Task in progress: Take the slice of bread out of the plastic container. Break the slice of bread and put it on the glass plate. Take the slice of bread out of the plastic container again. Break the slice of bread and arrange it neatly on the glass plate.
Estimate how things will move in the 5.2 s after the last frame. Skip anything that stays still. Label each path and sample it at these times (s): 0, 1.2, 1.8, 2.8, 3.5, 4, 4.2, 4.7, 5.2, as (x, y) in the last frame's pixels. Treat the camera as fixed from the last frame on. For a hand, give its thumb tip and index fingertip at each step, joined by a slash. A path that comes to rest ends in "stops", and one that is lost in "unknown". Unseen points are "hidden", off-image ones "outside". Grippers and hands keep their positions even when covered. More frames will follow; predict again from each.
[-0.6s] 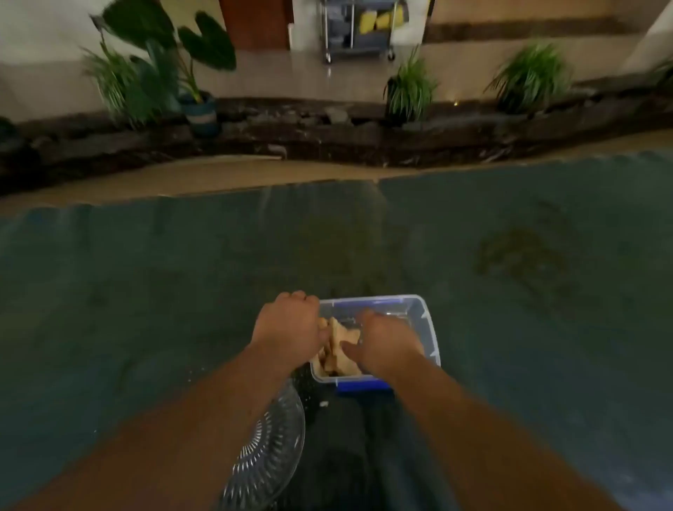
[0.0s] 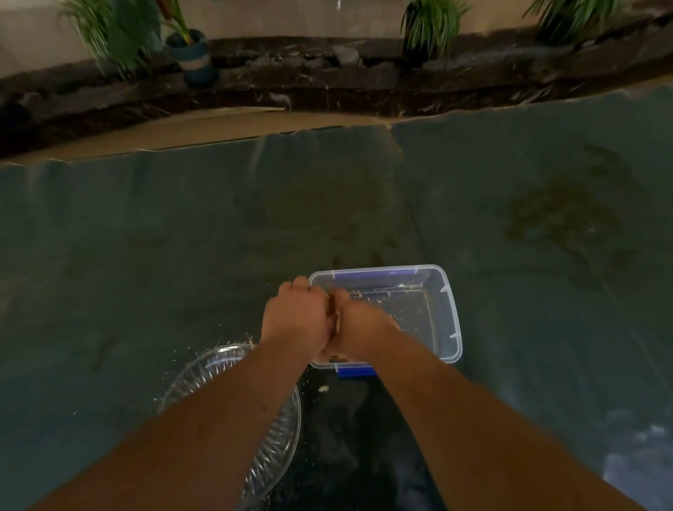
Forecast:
slice of toasted bread: hidden (168, 369) (181, 399) (178, 392) stops
slice of toasted bread: hidden (243, 359) (233, 410) (259, 394) stops
slice of toasted bread: hidden hidden (306, 327) (311, 332) (313, 325) (305, 322) (278, 316) (191, 446) (203, 453)
slice of toasted bread: hidden hidden (311, 325) (321, 324) (326, 324) (332, 328) (311, 322) (245, 439) (242, 446)
left hand: (333, 309)/(320, 298) (157, 349)/(155, 329) (198, 439)/(198, 408) (314, 301)/(291, 305) (316, 320)/(304, 312) (298, 315)/(291, 307) (267, 308)/(258, 299) (163, 453)/(169, 420) (192, 446)/(187, 411)
right hand: (317, 352)/(329, 298) (227, 349)/(227, 316) (214, 434)/(236, 397) (319, 318)/(322, 312) (321, 358)/(319, 314) (333, 318)/(335, 297) (313, 314)/(310, 287) (255, 429)/(254, 379) (246, 431)/(258, 390)

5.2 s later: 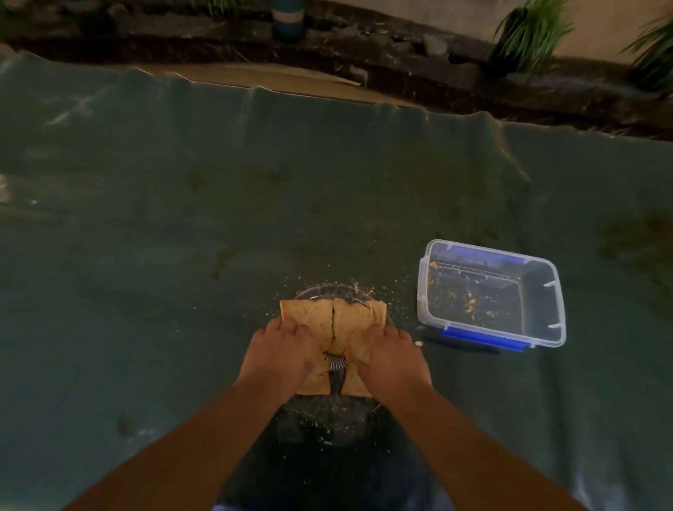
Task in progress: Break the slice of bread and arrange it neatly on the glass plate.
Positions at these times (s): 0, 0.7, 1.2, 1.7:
slice of toasted bread: (307, 317) (307, 318) (313, 304) (314, 303)
slice of toasted bread: (312, 369) (314, 395) (315, 393) (316, 371)
slice of toasted bread: (357, 370) (360, 393) (362, 392) (358, 375)
left hand: (312, 358)/(306, 329) (320, 370)/(317, 346) (325, 372)/(318, 329) (318, 394)/(321, 334)
right hand: (361, 358)/(370, 328) (360, 354)/(350, 341) (348, 354)/(349, 323) (351, 388)/(360, 355)

